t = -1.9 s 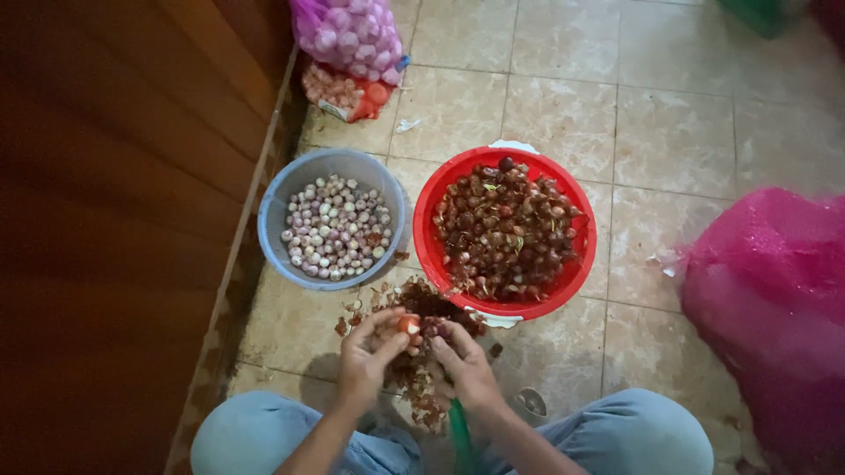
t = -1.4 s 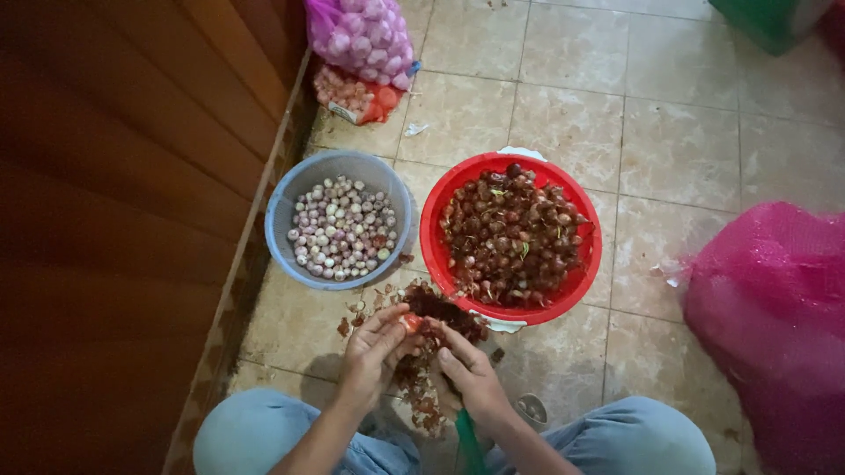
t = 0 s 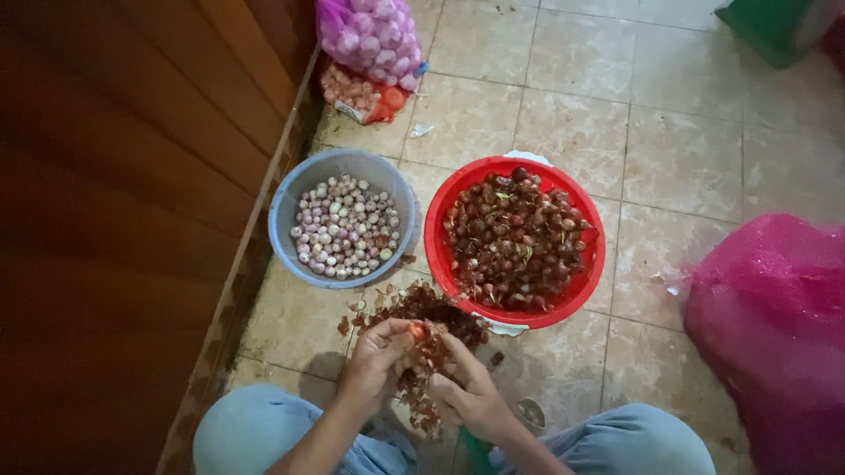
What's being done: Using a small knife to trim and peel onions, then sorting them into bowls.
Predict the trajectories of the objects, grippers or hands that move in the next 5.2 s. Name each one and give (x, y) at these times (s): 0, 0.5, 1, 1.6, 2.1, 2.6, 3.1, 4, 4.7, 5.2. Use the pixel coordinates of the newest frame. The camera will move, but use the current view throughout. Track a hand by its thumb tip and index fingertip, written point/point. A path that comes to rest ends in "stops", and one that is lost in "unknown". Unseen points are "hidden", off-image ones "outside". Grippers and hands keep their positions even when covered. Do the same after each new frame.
left hand: (408, 338)/(413, 327) (409, 336)/(418, 332) (413, 339)/(416, 332) (413, 341)/(413, 335) (412, 341)/(412, 334) (416, 345)/(418, 326) (418, 346)/(418, 313) (418, 353)/(415, 321) (416, 353)/(415, 321) (417, 348)/(421, 311)
right hand: (437, 384)/(437, 332) (451, 355)/(445, 357) (444, 363)/(436, 325) (438, 371)/(427, 338) (437, 377)/(428, 330) (439, 380)/(427, 336) (440, 377)/(438, 321) (437, 379)/(425, 335) (449, 363)/(437, 325) (449, 358)/(435, 327)

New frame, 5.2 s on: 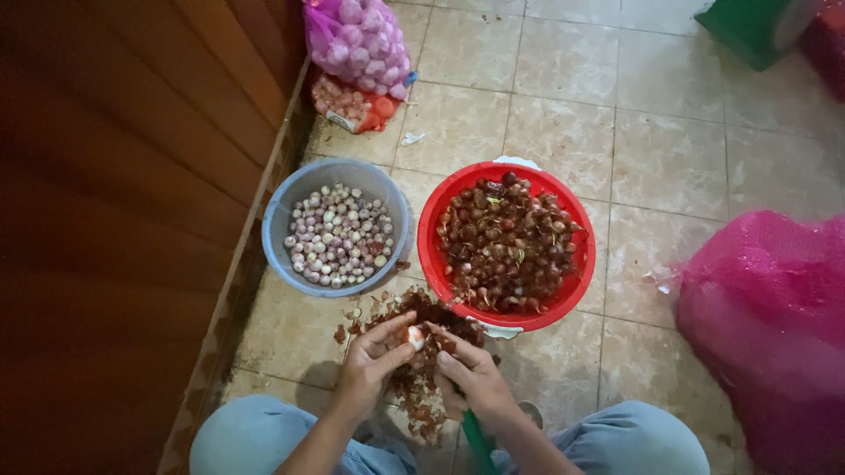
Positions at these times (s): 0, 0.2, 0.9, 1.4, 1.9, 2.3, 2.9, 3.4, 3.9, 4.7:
small onion with orange-red skin and white flesh: (413, 338) (410, 335) (411, 333) (405, 338) (404, 338) (406, 341) (411, 338) (410, 337) (451, 288) hidden
left hand: (410, 351)/(414, 314) (409, 349)/(408, 322) (413, 349)/(414, 317) (413, 357)/(400, 332) (411, 356)/(400, 329) (411, 357)/(401, 332) (412, 353)/(412, 325) (406, 339)/(417, 320) (392, 331)/(400, 309) (464, 256)/(453, 256)
right hand: (443, 360)/(428, 329) (438, 374)/(431, 321) (438, 365)/(423, 336) (433, 383)/(420, 339) (435, 385)/(421, 339) (436, 376)/(421, 344) (438, 375)/(432, 325) (439, 363)/(424, 343) (453, 345)/(448, 315) (437, 364)/(441, 335)

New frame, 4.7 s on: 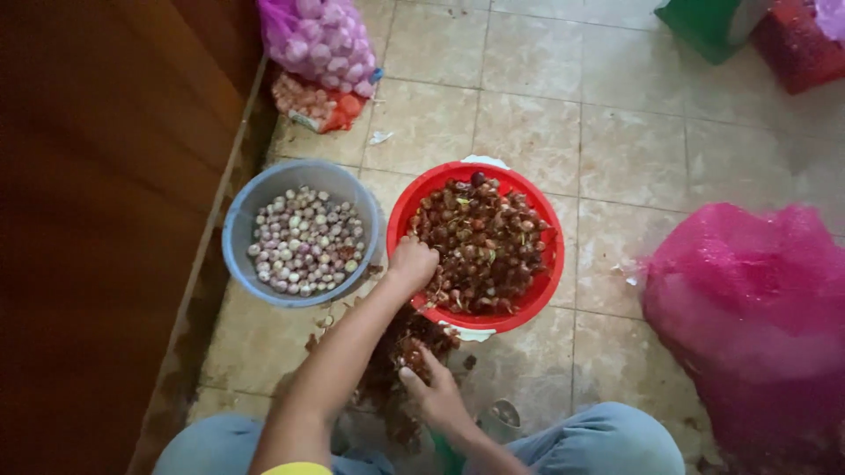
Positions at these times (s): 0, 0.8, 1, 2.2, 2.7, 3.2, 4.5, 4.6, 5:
small knife with green handle: (442, 446) (447, 427) (445, 443) (449, 456) (451, 435) (442, 445) (444, 456) (443, 453) (441, 447)
small onion with orange-red skin and white flesh: hidden (418, 287) (388, 326) (378, 366) (373, 345) (381, 354) stops
left hand: (433, 261)/(422, 261) (412, 297)/(420, 274) (381, 336)/(386, 313) (388, 385)/(378, 346) (370, 357)/(373, 332) (377, 366)/(377, 341) (384, 374)/(375, 348) (383, 376)/(373, 351) (383, 372)/(374, 341)
right hand: (408, 375)/(412, 344) (439, 360)/(436, 332) (433, 373)/(430, 329) (407, 389)/(396, 351) (431, 367)/(427, 325) (413, 382)/(399, 346) (405, 402)/(398, 352) (404, 399)/(394, 353) (410, 380)/(396, 344)

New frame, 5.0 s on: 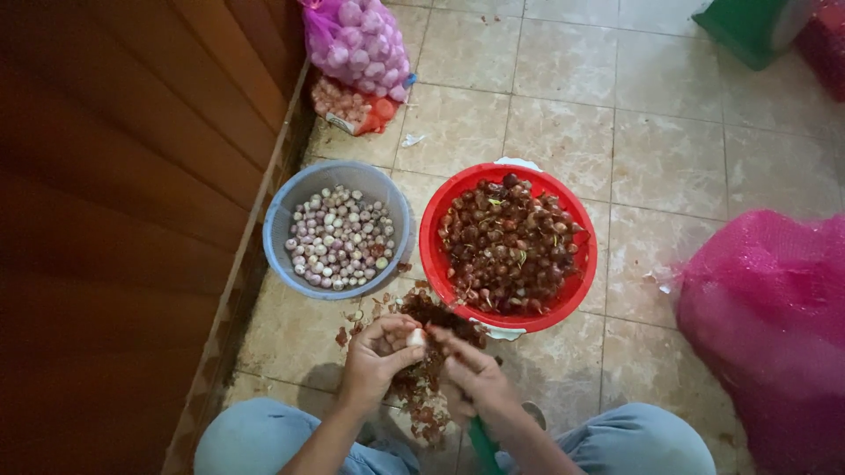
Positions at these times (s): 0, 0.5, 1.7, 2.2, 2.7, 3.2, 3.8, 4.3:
small knife with green handle: (477, 430) (475, 436) (471, 424) (471, 427) (473, 428) (461, 421) (469, 416) (487, 417)
small onion with orange-red skin and white flesh: (416, 339) (413, 340) (416, 331) (420, 334) (421, 335) (368, 278) hidden hidden
left hand: (420, 355)/(411, 325) (420, 355)/(411, 331) (404, 328)/(412, 322) (412, 338)/(409, 330) (414, 340)/(409, 329) (365, 284)/(358, 274) (418, 350)/(427, 344) (476, 278)/(470, 273)
right hand: (447, 363)/(433, 330) (438, 381)/(429, 336) (451, 359)/(442, 330) (442, 361)/(434, 322) (443, 363)/(438, 319) (440, 355)/(434, 330) (463, 337)/(445, 357) (471, 350)/(465, 322)

